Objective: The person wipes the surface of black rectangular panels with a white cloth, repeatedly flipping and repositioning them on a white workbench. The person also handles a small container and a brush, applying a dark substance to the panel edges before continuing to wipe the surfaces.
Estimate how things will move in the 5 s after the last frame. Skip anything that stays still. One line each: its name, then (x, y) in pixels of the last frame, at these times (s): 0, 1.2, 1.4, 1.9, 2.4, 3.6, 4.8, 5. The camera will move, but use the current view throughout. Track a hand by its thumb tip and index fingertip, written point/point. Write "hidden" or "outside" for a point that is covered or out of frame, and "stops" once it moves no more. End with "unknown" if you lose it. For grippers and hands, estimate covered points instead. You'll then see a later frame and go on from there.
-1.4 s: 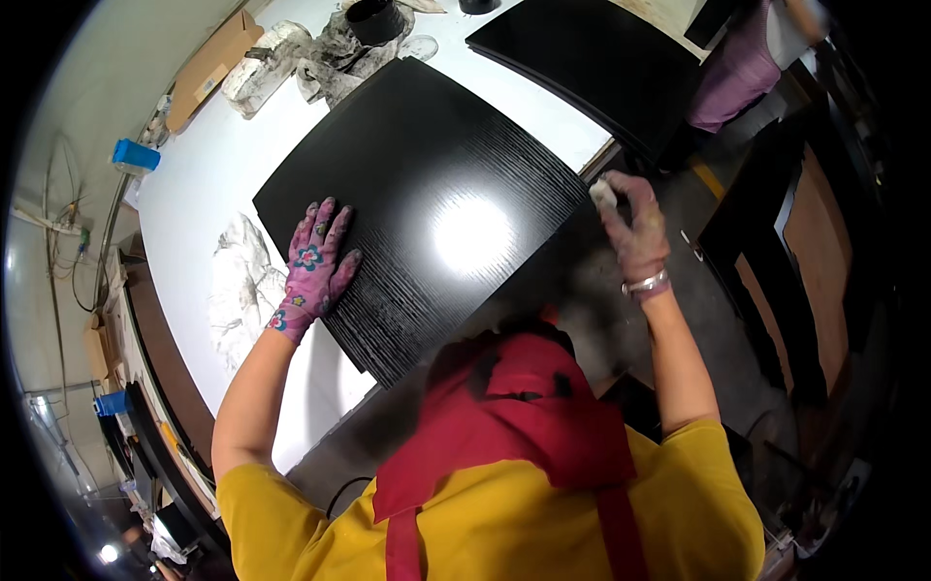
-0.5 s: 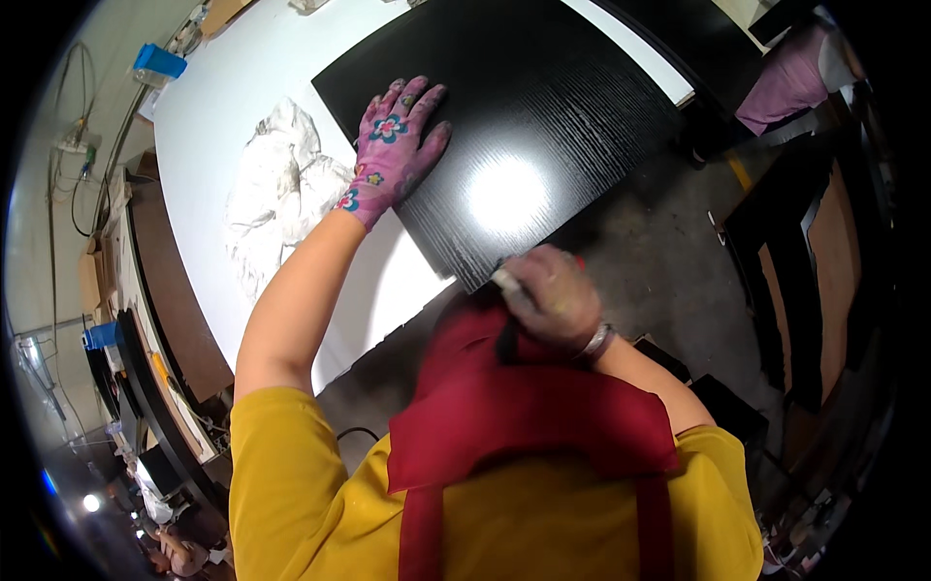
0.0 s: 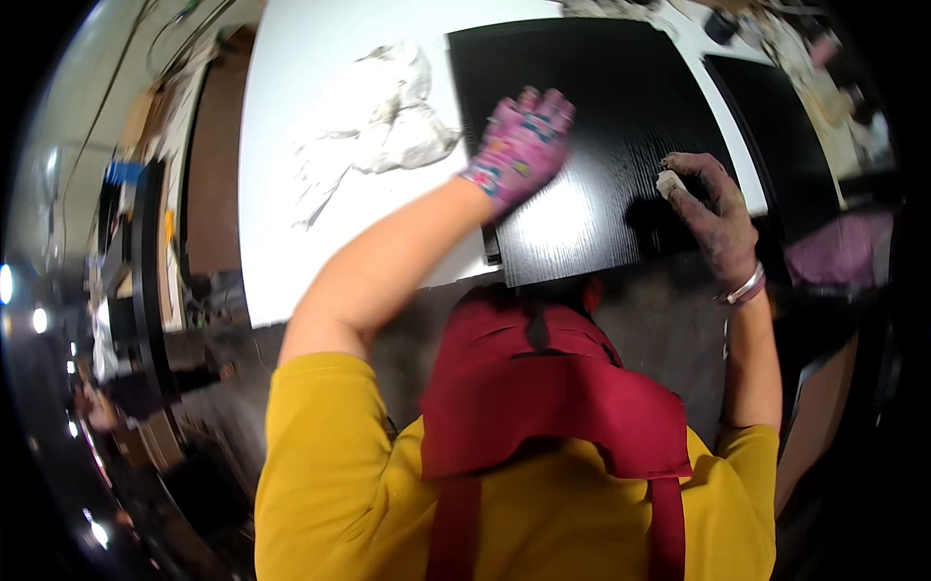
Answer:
black wood-grain panel: (599, 138) (599, 138) (599, 138) (599, 138) (599, 138) (658, 156) (777, 150) (782, 138)
small stained sponge applicator: (669, 184) (471, 183) hidden hidden hidden (798, 205) (818, 200) (807, 172)
left hand: (561, 146)/(566, 107) (648, 227)/(638, 174) (650, 228)/(643, 176) (655, 233)/(640, 179) (620, 217)/(596, 175) (580, 204)/(573, 213) (628, 104)/(624, 91) (415, 100)/(394, 79)
right hand: (673, 194)/(669, 169) (486, 177)/(470, 175) (472, 110)/(461, 111) (462, 81)/(457, 83) outside (806, 206)/(796, 191) (821, 203)/(817, 190) (813, 177)/(805, 162)

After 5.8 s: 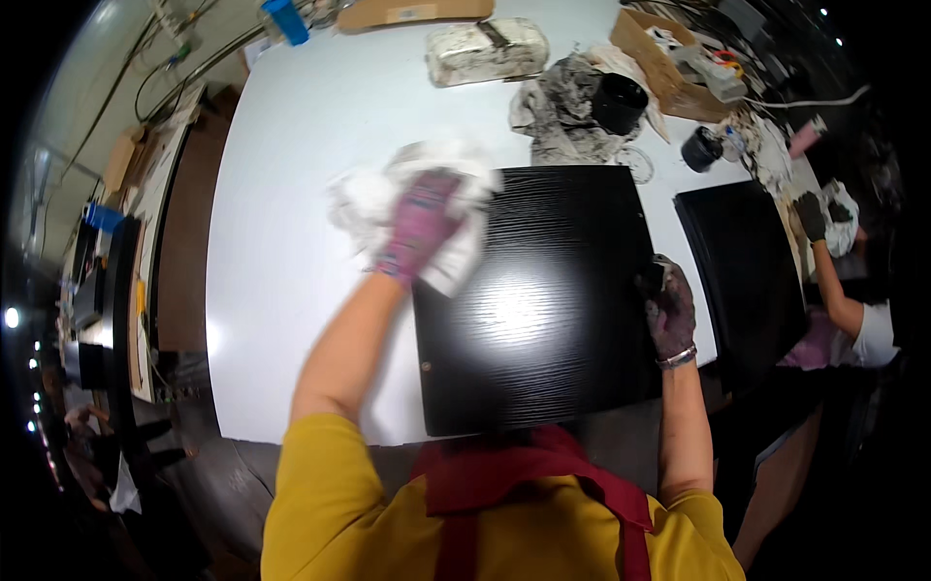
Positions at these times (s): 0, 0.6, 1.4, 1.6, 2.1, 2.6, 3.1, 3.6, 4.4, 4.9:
white cloth: (415, 211) (527, 183) (372, 271) (434, 333) (535, 395) (423, 366) (341, 312) stops
small stained sponge applicator: (655, 276) (658, 282) (629, 225) (636, 218) (601, 214) (625, 229) (577, 192) (422, 157) (427, 155) (425, 163)
left hand: (463, 209)/(457, 176) (595, 190)/(587, 158) (375, 260)/(367, 235) (443, 360)/(442, 327) (590, 417)/(598, 384) (398, 311)/(362, 284) (441, 256)/(409, 220) (465, 258)/(414, 226) (470, 262)/(427, 227) (464, 258)/(417, 229)
right hand: (664, 286)/(660, 260) (678, 284)/(660, 264) (651, 221)/(636, 209) (652, 217)/(639, 206) (615, 229)/(608, 200) (642, 222)/(624, 214) (593, 182)/(573, 170) (417, 161)/(421, 152) (429, 161)/(425, 153) (426, 167)/(428, 159)

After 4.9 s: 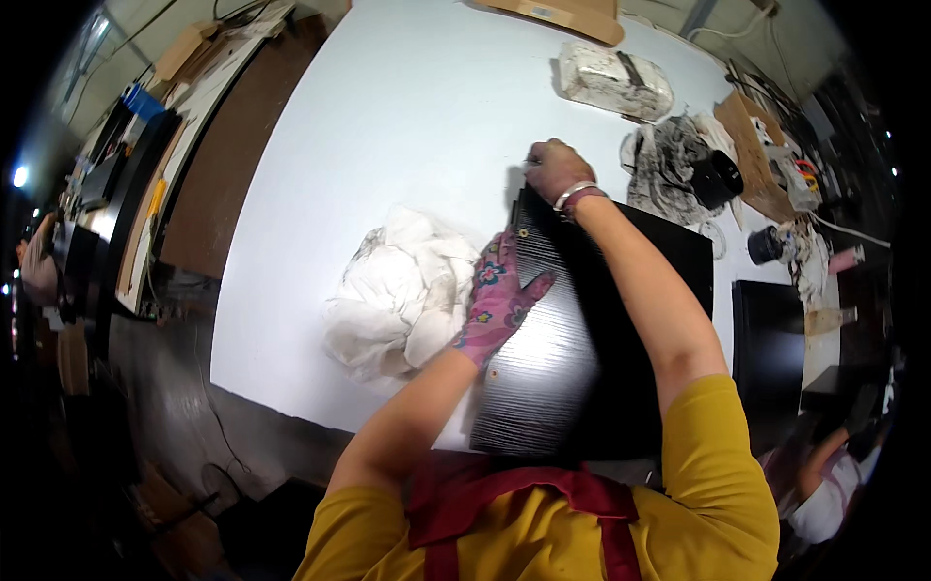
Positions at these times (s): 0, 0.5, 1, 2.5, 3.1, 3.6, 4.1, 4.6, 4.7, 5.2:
black wood-grain panel: (594, 331) (595, 334) (593, 324) (602, 344) (601, 351) (598, 351) (602, 342) stops
small stained sponge applicator: (531, 166) (675, 208) (704, 234) (696, 469) (689, 465) (535, 468) (618, 433) (557, 389) (545, 380) (487, 336)
left hand: (549, 276)/(506, 230) (529, 273)/(494, 229) (523, 266)/(486, 225) (542, 278)/(518, 231) (553, 289)/(578, 267) (567, 294)/(586, 274) (586, 369)/(606, 349) (610, 447)/(620, 412) (610, 443)/(618, 409) (620, 433)/(634, 397)
right hand: (533, 171)/(533, 163) (673, 219)/(673, 212) (705, 234)/(705, 225) (694, 474)/(709, 459) (686, 464)/(701, 458) (532, 470)/(545, 460) (612, 440)/(622, 417) (475, 437)/(474, 430) (472, 431)/(473, 420) (503, 341)/(492, 337)

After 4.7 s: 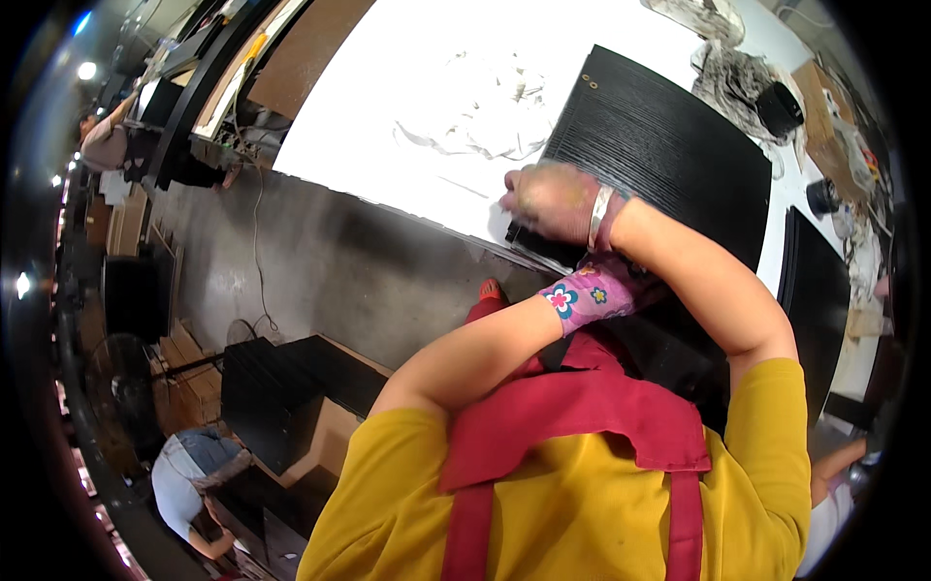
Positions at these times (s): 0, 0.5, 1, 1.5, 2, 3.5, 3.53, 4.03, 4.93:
black wood-grain panel: (655, 189) (655, 189) (655, 189) (655, 189) (671, 186) (641, 184) (639, 174) (634, 186) (609, 199)
white cloth: (477, 109) (477, 109) (477, 109) (477, 109) (477, 109) (477, 109) (477, 109) (535, 62) (465, 264)
small stained sponge applicator: (595, 176) (548, 136) (638, 207) (715, 289) (704, 254) (702, 113) (703, 111) (709, 197) (689, 190)
left hand: (647, 300)/(661, 266) (660, 284)/(679, 243) (652, 287)/(679, 247) (671, 151)/(683, 106) (667, 82)/(644, 67) (631, 178)/(643, 142) (606, 154)/(613, 118) (572, 60)/(566, 35) (496, 283)/(488, 239)
right hand: (514, 213)/(517, 207) (562, 144)/(553, 139) (618, 40)/(618, 39) (710, 299)/(721, 277) (701, 259)/(718, 246) (707, 110)/(701, 99) (711, 114)/(704, 102) (714, 204)/(717, 188) (697, 190)/(699, 173)

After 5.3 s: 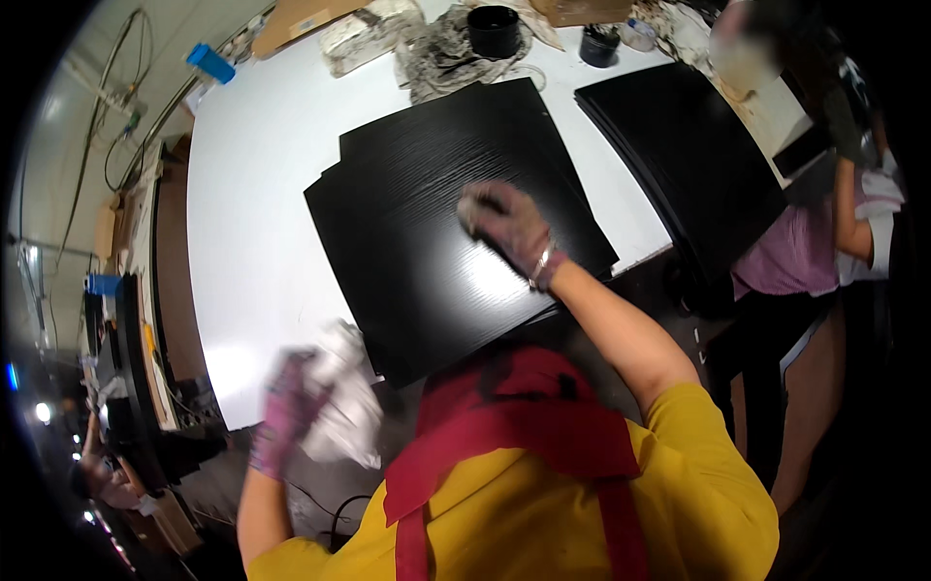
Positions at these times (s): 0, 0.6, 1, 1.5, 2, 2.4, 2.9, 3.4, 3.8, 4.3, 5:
black wood-grain panel: (444, 240) (480, 194) (480, 194) (480, 194) (480, 197) (523, 205) (486, 166) stops
white cloth: (337, 399) (498, 140) (363, 158) (290, 231) (282, 220) stops
small stained sponge applicator: (468, 212) (490, 297) (479, 280) (563, 202) (549, 205) (673, 205) (763, 188) hidden hidden hidden hidden
left hand: (338, 388)/(323, 353) (531, 150)/(536, 124) (335, 135)/(327, 117) (278, 212)/(265, 193) (336, 189)/(315, 171) (433, 193)/(418, 153) (789, 52)/(800, 56) (843, 86)/(845, 76) (852, 95)/(844, 83) (854, 97)/(843, 77) (839, 80)/(849, 87)
right hand: (467, 211)/(466, 199) (486, 296)/(477, 284) (477, 278)/(465, 267) (566, 199)/(552, 183) (555, 207)/(541, 187) (681, 200)/(655, 178) (769, 191)/(754, 172) (744, 211)/(738, 190) (758, 207)/(744, 193) (750, 211)/(737, 195) (742, 206)/(728, 191)

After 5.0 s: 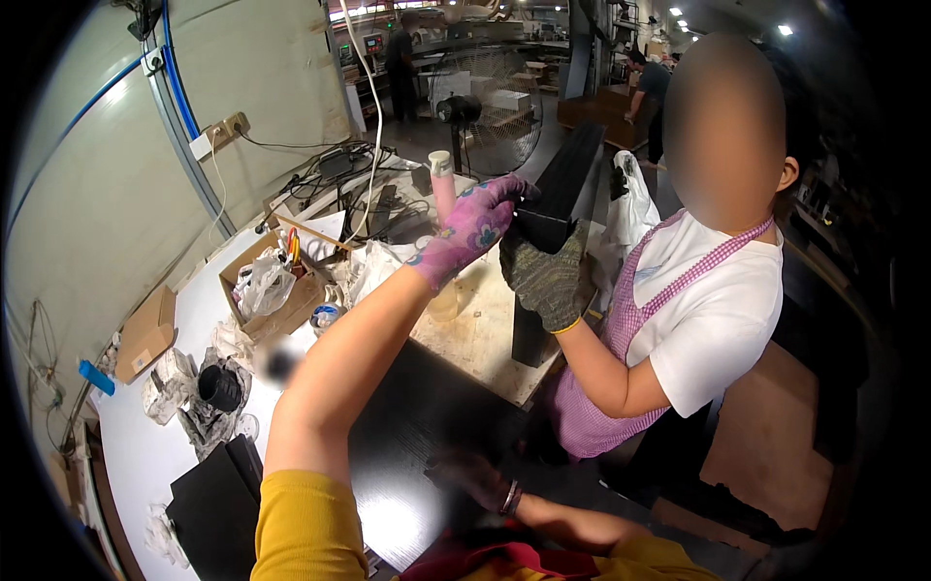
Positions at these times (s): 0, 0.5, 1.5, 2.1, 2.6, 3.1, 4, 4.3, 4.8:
small stained sponge applicator: hidden hidden (399, 512) (392, 515) (427, 506) (436, 493) (447, 496) (450, 497) (382, 512)
left hand: (505, 205)/(531, 192) (513, 180)/(531, 155) (248, 513)/(246, 500) (254, 529)/(248, 516) (257, 524)/(248, 511) (279, 489)/(271, 473) (592, 187)/(585, 173) (468, 229)/(503, 190) (225, 549)/(208, 533)
right hand: (441, 474)/(429, 461) (441, 471)/(424, 462) (406, 530)/(390, 494) (401, 529)/(385, 502) (432, 517)/(417, 493) (446, 506)/(427, 481) (460, 505)/(445, 484) (454, 510)/(437, 486) (392, 520)/(371, 499)

